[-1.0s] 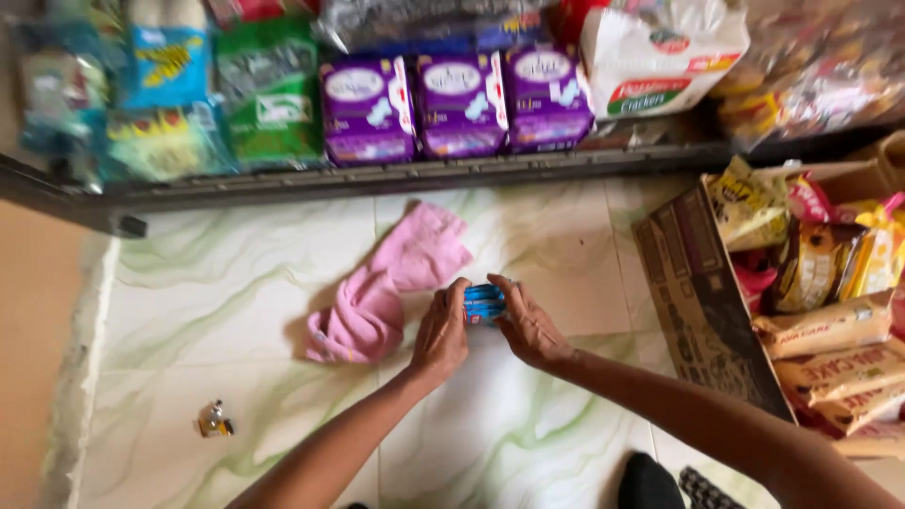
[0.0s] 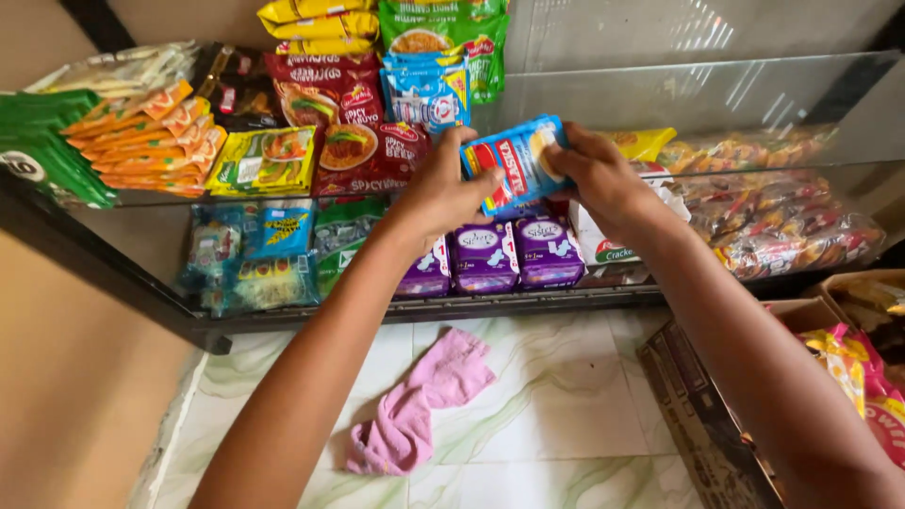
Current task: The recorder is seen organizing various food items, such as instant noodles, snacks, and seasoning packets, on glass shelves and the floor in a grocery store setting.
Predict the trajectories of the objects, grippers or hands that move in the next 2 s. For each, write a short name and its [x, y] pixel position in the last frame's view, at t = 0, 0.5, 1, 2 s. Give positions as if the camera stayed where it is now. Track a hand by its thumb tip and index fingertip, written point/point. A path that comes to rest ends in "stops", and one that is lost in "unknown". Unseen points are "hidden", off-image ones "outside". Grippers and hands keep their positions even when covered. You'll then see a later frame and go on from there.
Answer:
stack of blue Alaska milk sachets: [516, 164] [490, 138] [477, 145] [456, 142]
left hand: [506, 176]/[479, 137] [464, 133]/[452, 119] [485, 170]/[484, 127] [478, 194]/[434, 135]
right hand: [546, 152]/[536, 142] [504, 127]/[515, 143] [501, 136]/[515, 148] [487, 125]/[498, 97]

